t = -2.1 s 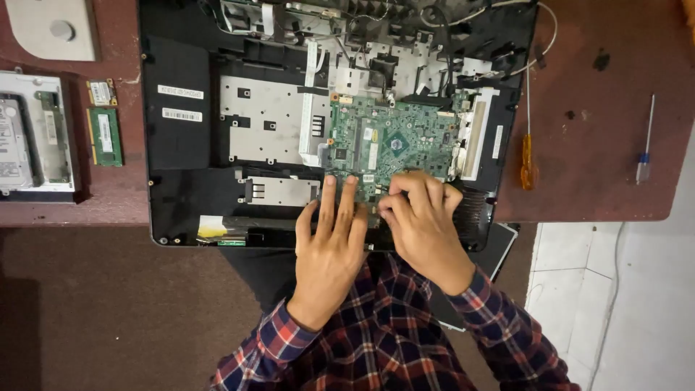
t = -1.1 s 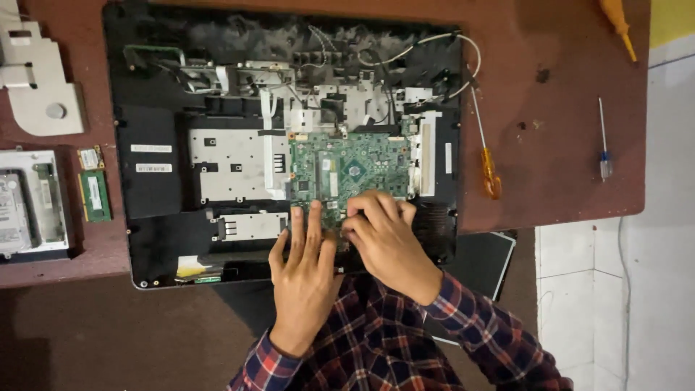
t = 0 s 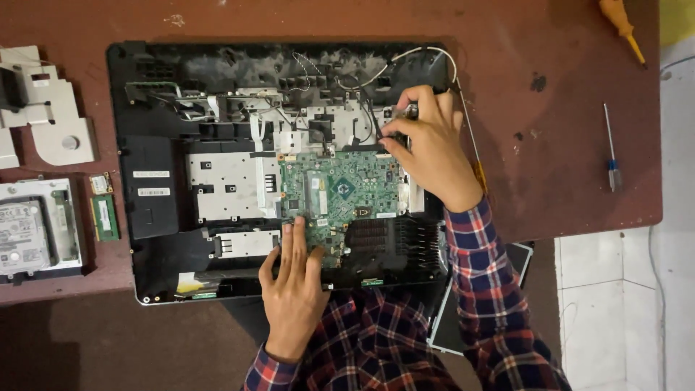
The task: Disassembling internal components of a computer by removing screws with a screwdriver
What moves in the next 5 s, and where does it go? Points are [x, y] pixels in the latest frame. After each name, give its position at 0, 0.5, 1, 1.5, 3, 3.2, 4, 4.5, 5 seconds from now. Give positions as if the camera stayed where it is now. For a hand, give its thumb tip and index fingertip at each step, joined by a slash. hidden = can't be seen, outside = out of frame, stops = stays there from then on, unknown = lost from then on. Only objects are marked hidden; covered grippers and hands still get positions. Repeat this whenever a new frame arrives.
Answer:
right hand: [381, 142]/[389, 139] [382, 138]/[392, 135] [385, 141]/[395, 139] [385, 147]/[393, 144] [387, 133]/[387, 126] [407, 116]/[402, 115] [462, 203]/[462, 194] [447, 196]/[450, 184] [393, 145]/[389, 127]

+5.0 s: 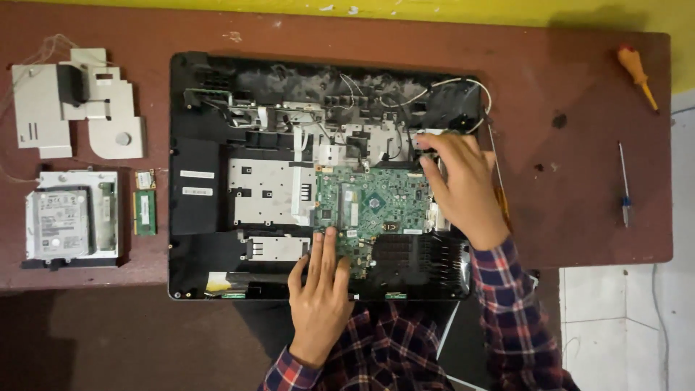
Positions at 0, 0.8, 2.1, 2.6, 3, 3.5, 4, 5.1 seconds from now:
left hand: [336, 266]/[345, 262] [346, 259]/[343, 267] [351, 261]/[349, 259] [342, 264]/[349, 251] [344, 262]/[349, 249] [338, 267]/[346, 247] [335, 273]/[348, 248] [326, 276]/[344, 242]
right hand: [422, 160]/[418, 143] [416, 157]/[410, 148] [413, 164]/[415, 155] [418, 163]/[411, 156] [417, 163]/[409, 162] [416, 158]/[407, 157] [417, 162]/[408, 154] [414, 181]/[404, 151]

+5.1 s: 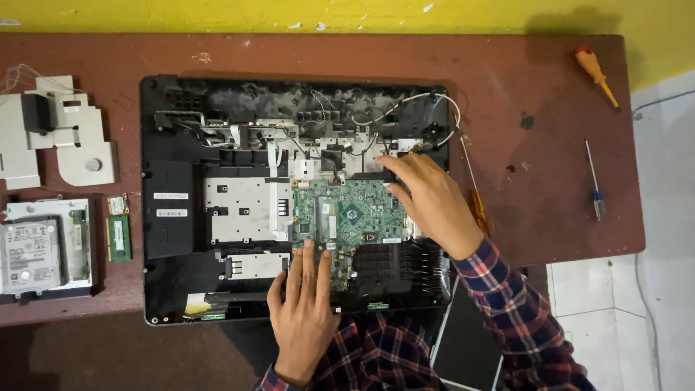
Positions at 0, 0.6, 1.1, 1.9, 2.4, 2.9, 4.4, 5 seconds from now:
left hand: [310, 287]/[326, 252] [308, 284]/[327, 250] [312, 282]/[328, 251] [317, 285]/[328, 249] [318, 279]/[331, 246] [365, 320]/[328, 253] [182, 270]/[106, 276] [190, 270]/[107, 270]
right hand: [392, 187]/[379, 159] [391, 187]/[381, 162] [392, 188]/[381, 164] [372, 198]/[377, 183] [369, 197]/[375, 183] [485, 215]/[486, 215] [480, 210]/[491, 203] [478, 210]/[491, 202]

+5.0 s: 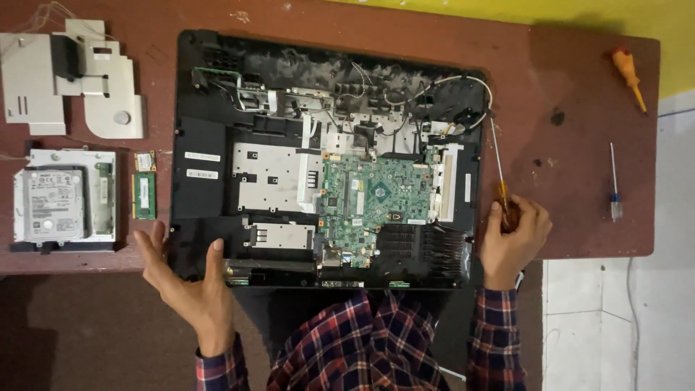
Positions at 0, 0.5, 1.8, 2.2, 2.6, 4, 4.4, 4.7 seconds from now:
left hand: [216, 240]/[135, 232] [212, 242]/[153, 232] [113, 276]/[117, 240] [101, 255]/[104, 234] [106, 249]/[104, 233] [114, 234]/[108, 228] [116, 231]/[107, 225] [122, 229]/[113, 222]
right hand: [498, 205]/[513, 198] [499, 207]/[516, 198] [440, 169]/[450, 152] [319, 113]/[333, 96] [313, 108]/[333, 96] [318, 106]/[328, 102] [315, 108]/[326, 105] [315, 111]/[324, 107]

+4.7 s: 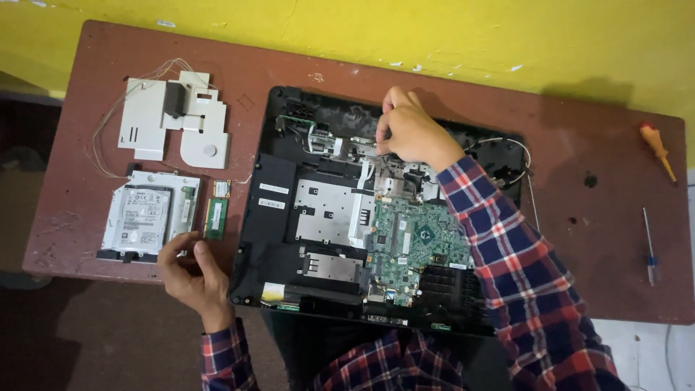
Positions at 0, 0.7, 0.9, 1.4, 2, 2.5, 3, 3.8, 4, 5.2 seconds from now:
right hand: [370, 155]/[379, 152] [377, 152]/[387, 143] [387, 152]/[391, 134] [446, 195]/[444, 182] [454, 202]/[452, 192] [451, 203]/[447, 192] [447, 226]/[447, 201] [452, 240]/[446, 208] [452, 243]/[448, 212] [427, 209]/[415, 201]

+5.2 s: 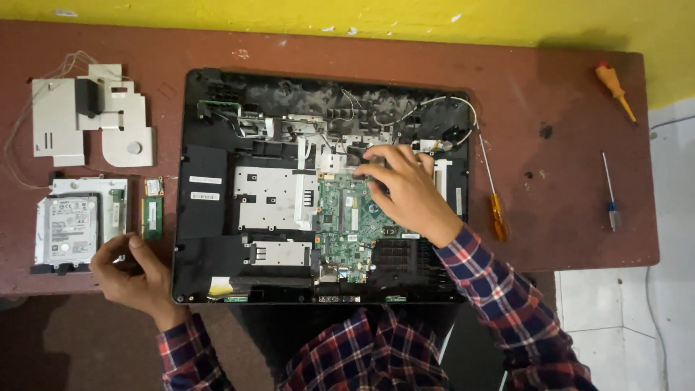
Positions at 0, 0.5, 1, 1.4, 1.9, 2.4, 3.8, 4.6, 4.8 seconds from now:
white looped cable: [457, 99] [457, 99] [457, 99] [457, 99] [457, 99] [457, 99] [457, 99] [477, 103] [468, 115]
right hand: [371, 184]/[359, 177] [360, 184]/[359, 178] [381, 179]/[378, 170] [500, 212]/[498, 208] [505, 225]/[508, 223] [502, 225]/[505, 223] [489, 194]/[497, 184] [426, 141]/[427, 131] [435, 139]/[436, 131]

